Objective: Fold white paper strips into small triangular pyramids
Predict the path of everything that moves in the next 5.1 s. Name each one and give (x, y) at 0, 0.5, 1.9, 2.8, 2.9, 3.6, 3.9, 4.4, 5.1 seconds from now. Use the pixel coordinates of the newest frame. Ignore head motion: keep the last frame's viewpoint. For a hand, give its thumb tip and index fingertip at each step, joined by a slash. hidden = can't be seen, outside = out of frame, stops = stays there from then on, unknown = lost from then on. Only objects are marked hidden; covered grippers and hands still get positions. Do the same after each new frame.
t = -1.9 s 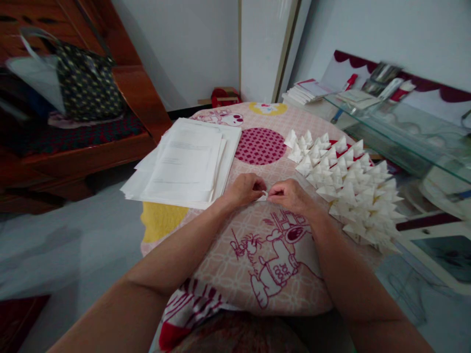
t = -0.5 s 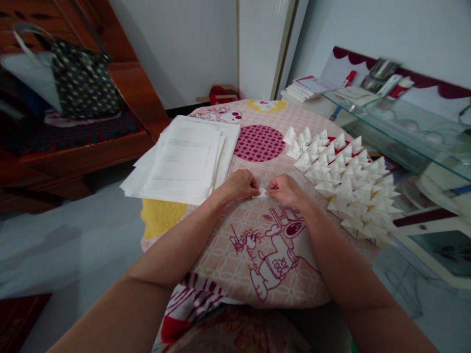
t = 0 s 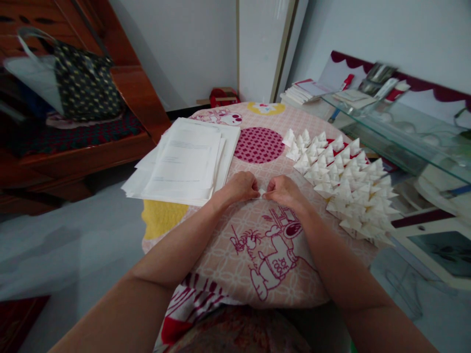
small folded white paper piece: (262, 192) (264, 195) (269, 182) (268, 174) (268, 173) (264, 183) (264, 184) (261, 185) (260, 187)
left hand: (255, 194)/(253, 196) (255, 194)/(253, 195) (267, 188)/(257, 192) (266, 176)/(262, 179) (266, 175)/(262, 177) (264, 180)/(264, 179) (265, 182)/(267, 176) (260, 191)/(264, 181) (254, 183)/(257, 182)
right hand: (264, 196)/(268, 195) (271, 194)/(273, 195) (270, 186)/(276, 192) (272, 176)/(270, 180) (274, 174)/(270, 177) (269, 183)/(267, 181) (267, 185)/(266, 187) (264, 189)/(264, 190) (263, 188)/(262, 191)

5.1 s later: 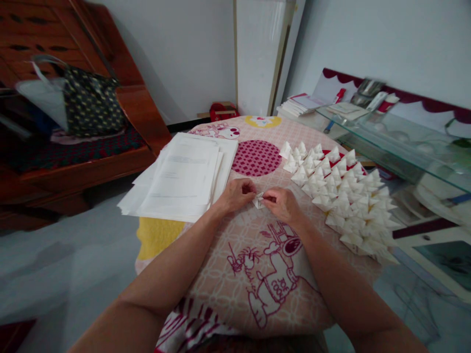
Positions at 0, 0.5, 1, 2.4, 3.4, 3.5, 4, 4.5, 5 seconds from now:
small folded white paper piece: (258, 200) (256, 200) (256, 200) (260, 200) (262, 195) (262, 194) (265, 192) (264, 193) (266, 199)
right hand: (261, 201)/(261, 204) (260, 199)/(255, 201) (260, 200)/(251, 199) (264, 198)/(261, 201) (266, 192)/(269, 193) (268, 190)/(270, 192) (271, 190)/(271, 190) (270, 198)/(266, 194) (271, 194)/(268, 191)

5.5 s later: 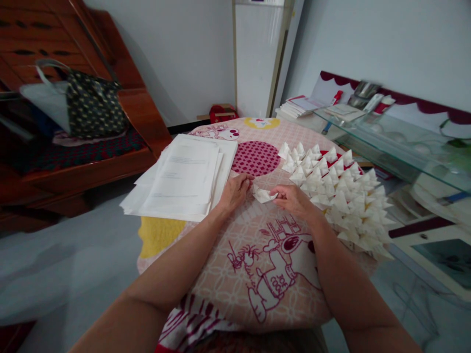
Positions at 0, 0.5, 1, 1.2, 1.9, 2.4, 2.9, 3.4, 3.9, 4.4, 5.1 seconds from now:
small folded white paper piece: (264, 195) (303, 175) (342, 159) (337, 158) (330, 156) (327, 157) (324, 159) hidden hidden hidden hidden
left hand: (247, 181)/(254, 180) (248, 188)/(253, 183) (249, 189)/(254, 184) (249, 189)/(254, 184) (249, 191)/(254, 185) (250, 192)/(254, 185) (250, 192)/(254, 186) (250, 192)/(254, 185) (249, 188)/(251, 190) (209, 183)/(208, 179) (210, 200)/(209, 191)
right hand: (275, 202)/(269, 198) (310, 178)/(306, 180) (349, 160)/(347, 161) (342, 159)/(341, 161) (335, 157)/(333, 160) unknown

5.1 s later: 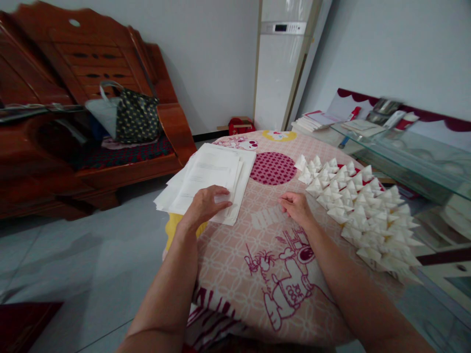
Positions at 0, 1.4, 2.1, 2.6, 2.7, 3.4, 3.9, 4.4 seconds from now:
white printed paper sheet: (210, 176) (210, 176) (209, 180) (210, 177) (223, 183) (276, 206) stops
left hand: (230, 203)/(229, 196) (231, 204)/(229, 199) (224, 200)/(224, 202) (226, 194)/(226, 196) (241, 201)/(239, 203) (272, 187)/(268, 197) (266, 207)/(257, 212) (258, 202)/(257, 190)
right hand: (279, 200)/(280, 206) (279, 200)/(280, 206) (279, 200)/(281, 206) (279, 200)/(278, 204) (275, 203)/(273, 196) (303, 215)/(310, 221) (299, 211)/(303, 213) (298, 205)/(299, 213)

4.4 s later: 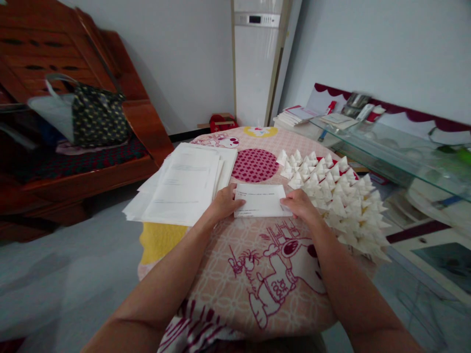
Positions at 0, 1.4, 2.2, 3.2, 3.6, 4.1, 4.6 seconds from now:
left hand: (242, 201)/(240, 189) (241, 197)/(234, 179) (240, 197)/(233, 179) (257, 212)/(266, 202) (259, 215)/(266, 202) (258, 215)/(263, 208) (258, 215)/(265, 202)
right hand: (281, 201)/(283, 208) (283, 199)/(280, 194) (283, 198)/(280, 193) (284, 197)/(281, 194) (281, 194)/(280, 195) (264, 212)/(261, 213) (280, 217)/(277, 219)

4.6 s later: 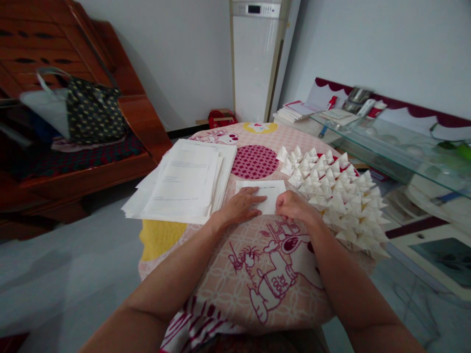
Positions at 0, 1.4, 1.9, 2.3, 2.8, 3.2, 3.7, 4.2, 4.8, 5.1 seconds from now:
white printed paper sheet: (262, 196) (260, 194) (262, 193) (261, 189) (261, 188) (259, 190) (260, 191) (260, 193) (273, 194) (276, 191)
left hand: (258, 212)/(265, 199) (236, 210)/(254, 201) (257, 207)/(260, 199) (252, 200)/(251, 203) (248, 201)/(252, 200) (248, 203)/(252, 201) (250, 203)/(251, 203) (256, 206)/(256, 203) (256, 201)/(257, 203) (253, 199)/(254, 200)
right hand: (280, 214)/(277, 215) (270, 209)/(271, 209) (293, 202)/(288, 198) (296, 199)/(290, 192) (291, 201)/(286, 194) (289, 201)/(284, 192) (287, 203)/(281, 194) (286, 203)/(279, 194) (287, 202)/(293, 182) (290, 201)/(298, 181)

